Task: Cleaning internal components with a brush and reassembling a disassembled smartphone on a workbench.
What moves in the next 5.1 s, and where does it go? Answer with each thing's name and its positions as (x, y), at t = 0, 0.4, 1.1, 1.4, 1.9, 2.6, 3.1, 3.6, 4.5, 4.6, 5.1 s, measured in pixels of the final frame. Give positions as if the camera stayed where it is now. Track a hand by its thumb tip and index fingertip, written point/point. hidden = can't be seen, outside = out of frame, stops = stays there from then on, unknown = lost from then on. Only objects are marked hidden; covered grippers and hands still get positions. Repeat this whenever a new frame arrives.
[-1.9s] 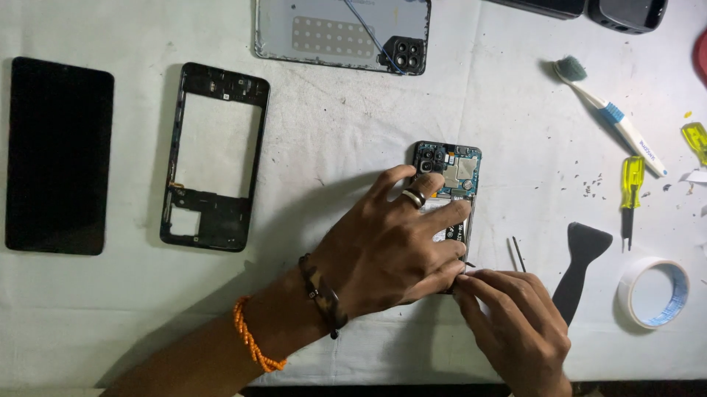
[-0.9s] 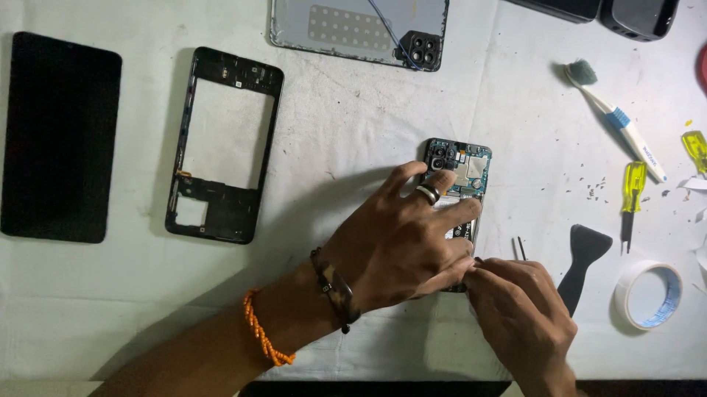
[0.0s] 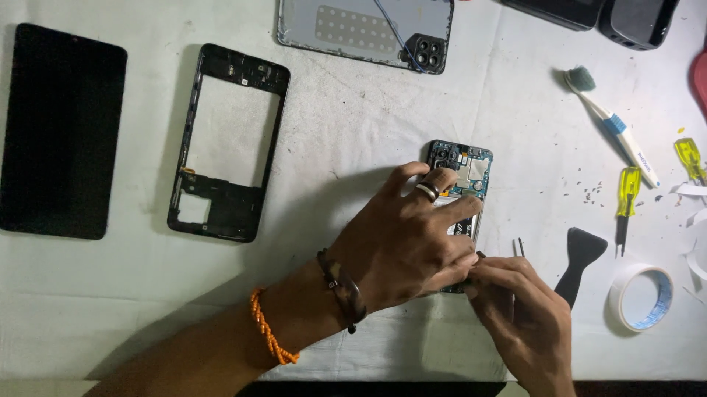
left hand: (476, 260)/(449, 252) (475, 262)/(450, 250) (474, 263)/(447, 252) (475, 259)/(442, 254) (478, 258)/(447, 251) (473, 254)/(440, 255) (478, 259)/(443, 255) (478, 257)/(446, 253) (451, 275)/(461, 248) (450, 270)/(460, 247) (444, 246)/(455, 246)
right hand: (474, 289)/(469, 278) (466, 285)/(467, 280) (466, 282)/(468, 283) (470, 282)/(467, 290) (461, 289)/(467, 285) (454, 293)/(462, 292) (468, 284)/(469, 288) (470, 281)/(469, 284) (477, 274)/(470, 275) (472, 276)/(469, 275) (466, 273)/(466, 279)

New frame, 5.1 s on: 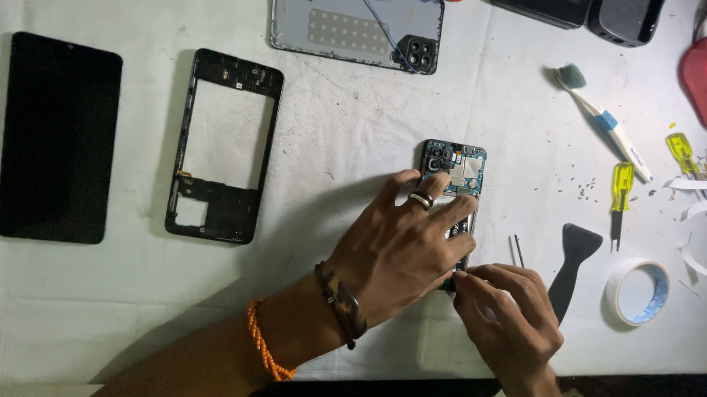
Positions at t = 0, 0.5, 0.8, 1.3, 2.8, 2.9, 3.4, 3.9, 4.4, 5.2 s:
left hand: (438, 245)/(448, 245) (430, 253)/(443, 255) (431, 249)/(438, 259) (435, 252)/(438, 258) (416, 249)/(424, 254) (417, 253)/(425, 256) (415, 253)/(427, 258) (417, 247)/(425, 258) (422, 240)/(443, 227) (422, 236)/(452, 218)
right hand: (460, 271)/(460, 277) (453, 281)/(452, 275) (453, 275)/(452, 271) (454, 282)/(448, 279) (438, 280)/(443, 276) (439, 282)/(443, 277) (450, 275)/(444, 273) (446, 275)/(451, 269) (466, 265)/(459, 264) (478, 260)/(472, 243)

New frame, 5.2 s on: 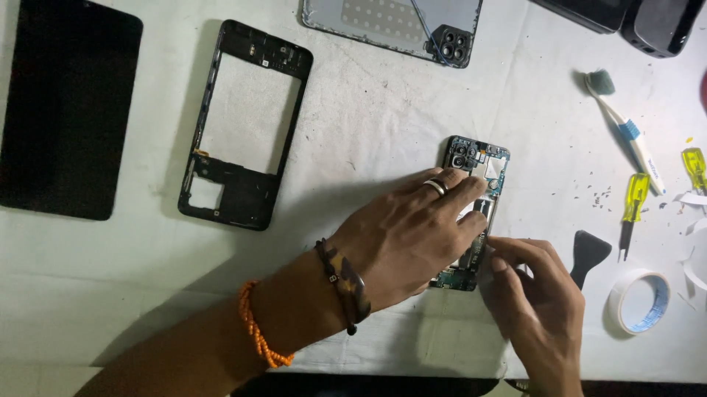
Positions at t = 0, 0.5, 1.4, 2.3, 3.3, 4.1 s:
thin blue antenna cable: (423, 25) (423, 25) (423, 25) (423, 25) (436, 29) (532, 85)
left hand: (442, 235)/(474, 219) (438, 241)/(474, 223) (452, 285)/(490, 209) (451, 279)/(482, 213) (444, 39)/(468, 45) (638, 62)/(625, 61)
right hand: (496, 262)/(489, 245) (499, 261)/(491, 254) (487, 257)/(495, 232) (475, 295)/(473, 289) (545, 312)/(548, 311) (568, 315)/(577, 321)

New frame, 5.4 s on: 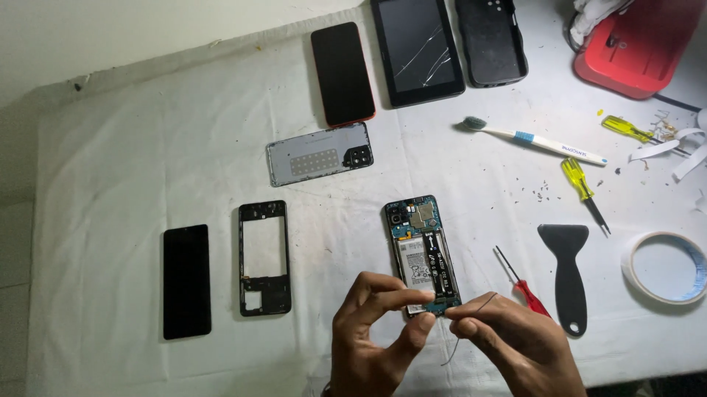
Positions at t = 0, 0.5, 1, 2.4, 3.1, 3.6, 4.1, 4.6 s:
thin blue antenna cable: (457, 336) (463, 344) (461, 313) (486, 230) (479, 236) (473, 235) stops
left hand: (428, 316)/(429, 296) (473, 314)/(468, 300) (462, 290)/(458, 290) (404, 216)/(403, 189) (409, 222)/(419, 203) (417, 225)/(427, 209) (420, 227)/(431, 210) (426, 226)/(436, 212)
right hand: (459, 326)/(446, 318) (460, 336)/(452, 328) (460, 310)/(454, 305) (466, 227)/(467, 223) (461, 228)/(466, 231) (459, 225)/(465, 230) stops

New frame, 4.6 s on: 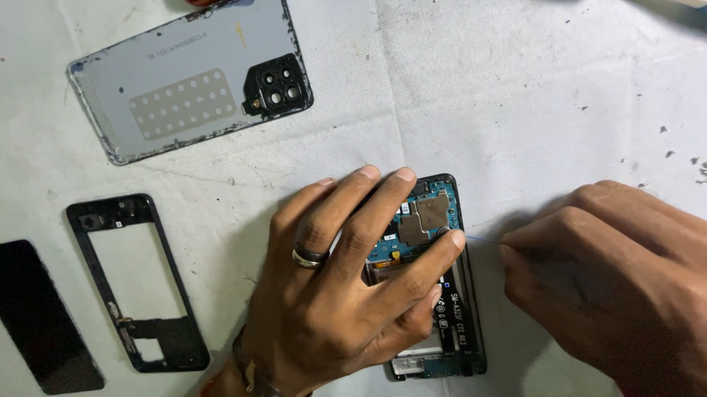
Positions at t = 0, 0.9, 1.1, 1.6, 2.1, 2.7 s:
thin blue antenna cable: (525, 254) (519, 256) (492, 264) (466, 293) (468, 300) (465, 314)
left hand: (432, 279)/(458, 235) (417, 279)/(427, 225) (409, 279)/(421, 231) (409, 279)/(436, 255) (414, 299)/(437, 283) (426, 347)/(451, 312)
right hand: (503, 232)/(518, 257) (500, 238)/(510, 256) (500, 285)/(497, 273) (481, 338)/(495, 340) (490, 336)/(499, 335) (495, 279)/(458, 259)

